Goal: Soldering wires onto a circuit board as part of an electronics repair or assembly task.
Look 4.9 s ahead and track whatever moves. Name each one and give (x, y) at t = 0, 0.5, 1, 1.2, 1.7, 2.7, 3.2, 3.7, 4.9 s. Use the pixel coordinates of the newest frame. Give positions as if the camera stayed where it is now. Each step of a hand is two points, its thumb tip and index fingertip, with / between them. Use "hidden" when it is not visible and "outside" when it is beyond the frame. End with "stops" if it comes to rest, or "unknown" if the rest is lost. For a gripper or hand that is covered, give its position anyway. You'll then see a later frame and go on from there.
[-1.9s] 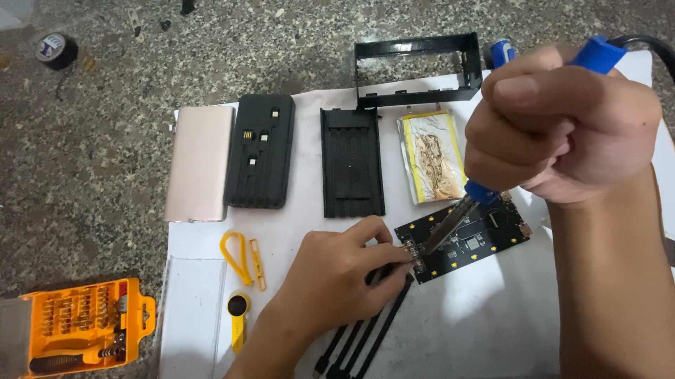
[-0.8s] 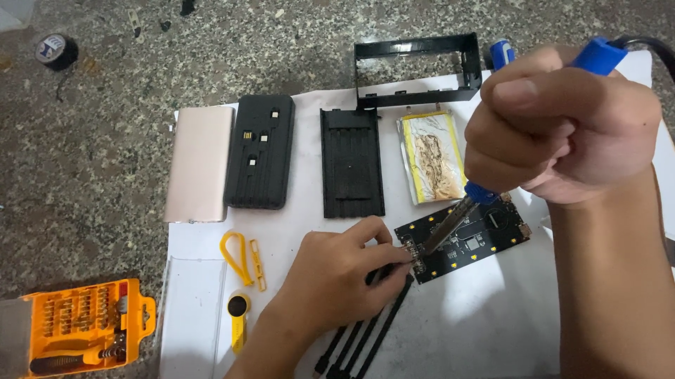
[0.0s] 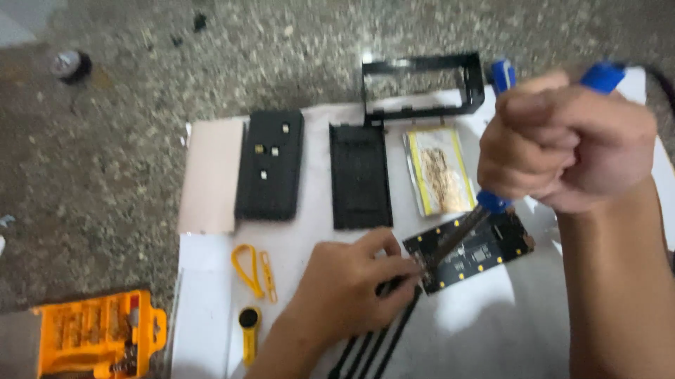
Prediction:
blue-handled soldering iron: (494, 200) (546, 214) (544, 213) (544, 211) (543, 208) (542, 205) (599, 215) (648, 223) (553, 202)
white and black rectangular device: hidden (665, 274) (665, 274) (665, 274) (665, 274) (665, 274) (626, 276) (607, 277) (546, 286)
right hand: (523, 107)/(573, 140) (633, 131)/(644, 179) (629, 138)/(636, 181) (627, 134)/(633, 182) (604, 124)/(620, 172) (607, 121)/(620, 173) unknown

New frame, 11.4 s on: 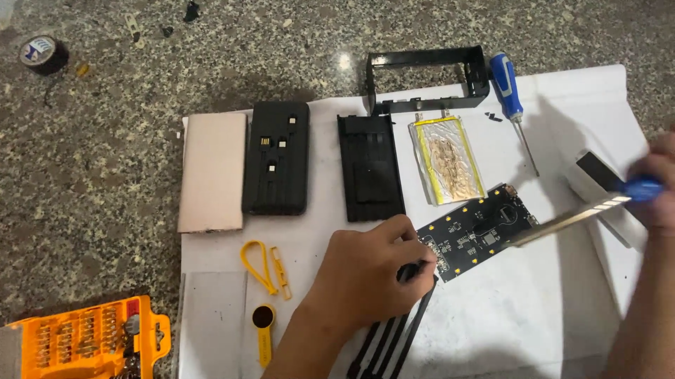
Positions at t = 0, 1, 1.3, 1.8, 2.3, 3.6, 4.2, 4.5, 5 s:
blue-handled soldering iron: (635, 191) (552, 185) (554, 181) (537, 184) stops
white and black rectangular device: (610, 195) (645, 221) hidden hidden hidden hidden hidden hidden hidden
right hand: (621, 150)/(624, 150) (617, 94)/(610, 145) (619, 91)/(614, 142) (593, 91)/(595, 142) (598, 90)/(597, 140) stops

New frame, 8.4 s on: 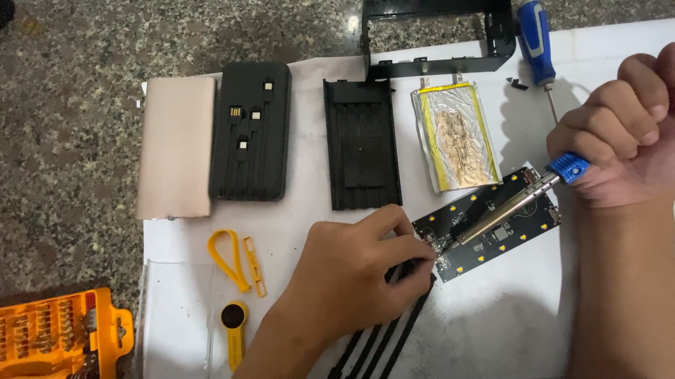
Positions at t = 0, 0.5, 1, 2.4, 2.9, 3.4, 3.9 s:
right hand: (668, 47)/(655, 116) (668, 46)/(657, 114) (669, 48)/(658, 115) (671, 49)/(661, 116) (672, 53)/(664, 115) (662, 61)/(662, 110) (637, 102)/(655, 114)

